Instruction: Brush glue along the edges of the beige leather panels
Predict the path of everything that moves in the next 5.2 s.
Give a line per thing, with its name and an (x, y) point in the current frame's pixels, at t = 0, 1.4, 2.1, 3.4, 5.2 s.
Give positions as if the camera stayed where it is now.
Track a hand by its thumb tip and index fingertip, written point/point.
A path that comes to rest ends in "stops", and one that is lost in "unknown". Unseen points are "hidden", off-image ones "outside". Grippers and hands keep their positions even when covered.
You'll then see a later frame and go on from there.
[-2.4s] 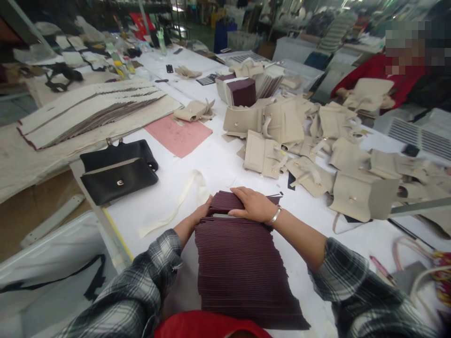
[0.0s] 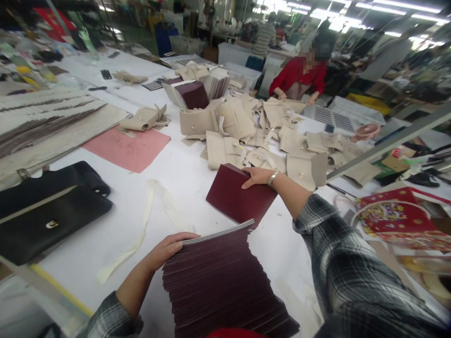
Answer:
small bunch of burgundy panels with pale backs: (238, 194) (188, 206) (168, 226) stops
small bunch of burgundy panels with pale backs: hidden hidden (205, 238) (202, 231) (175, 204)
left hand: (183, 239)/(197, 239) (166, 208)/(173, 204) (153, 201)/(132, 199) (185, 247)/(191, 229) (154, 201)/(149, 197)
right hand: (244, 188)/(239, 174) (222, 218)/(224, 194) (231, 251)/(215, 236) (216, 228)/(219, 229) (200, 209)/(213, 193)

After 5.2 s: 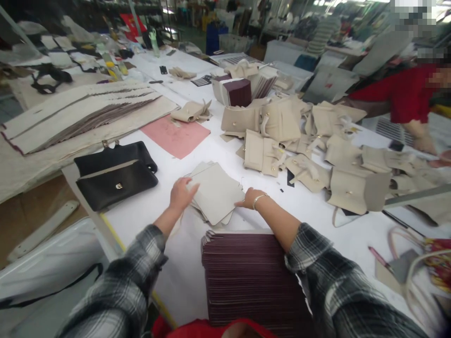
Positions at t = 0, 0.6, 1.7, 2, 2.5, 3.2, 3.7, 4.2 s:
small bunch of burgundy panels with pale backs: hidden hidden hidden (270, 246) (269, 257) (268, 239) (232, 261) hidden
large stack of burgundy panels: (250, 280) (250, 280) (253, 282) (242, 281) (242, 301) (240, 286) (242, 311) (247, 309)
left hand: (199, 186)/(193, 182) (211, 202)/(212, 191) (250, 275)/(248, 229) (252, 266)/(250, 230) (252, 277)/(254, 237) (249, 258)/(257, 225) (228, 279)/(234, 231) unknown
right hand: (235, 203)/(249, 191) (259, 216)/(254, 207) (278, 312)/(268, 261) outside/(267, 294) outside/(264, 303) outside/(248, 283) outside/(252, 327) outside/(252, 321)

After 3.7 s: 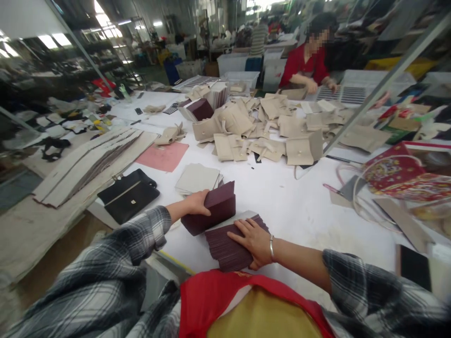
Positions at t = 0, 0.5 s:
right hand: (253, 267)/(228, 232) (248, 258)/(227, 230)

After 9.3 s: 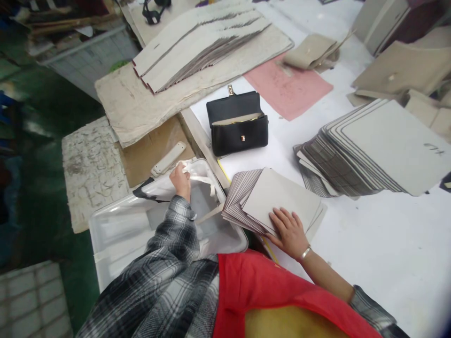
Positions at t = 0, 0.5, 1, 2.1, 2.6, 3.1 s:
white fabric strip: (194, 176) (209, 188) (220, 219) (220, 219) hidden hidden
stack of beige leather panels: (273, 205) (267, 206) (254, 201) (291, 210) (308, 245) (408, 276)
left hand: (180, 164)/(183, 170) (220, 186)/(217, 192) (247, 193)/(246, 191) (317, 237)/(326, 187) (364, 290)/(393, 241) outside
right hand: (269, 232)/(270, 215) (295, 230)/(305, 215) (280, 216)/(282, 208) (327, 256)/(339, 230) (399, 308)/(404, 263) unknown

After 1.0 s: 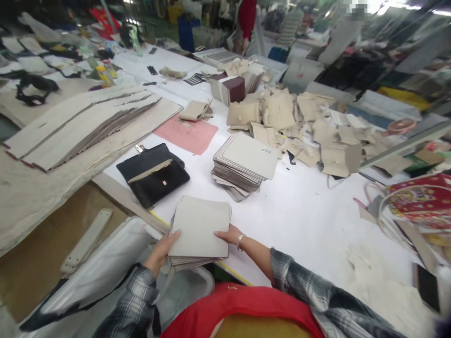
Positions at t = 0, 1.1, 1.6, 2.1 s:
stack of beige leather panels: (199, 230) (224, 222) (242, 245) (290, 229)
left hand: (181, 229)/(184, 226) (232, 238)/(221, 198) (269, 258)/(264, 215) (311, 223)/(291, 214)
right hand: (216, 234)/(219, 224) (255, 245)/(255, 220) (289, 256)/(279, 224) (381, 217)/(337, 196)

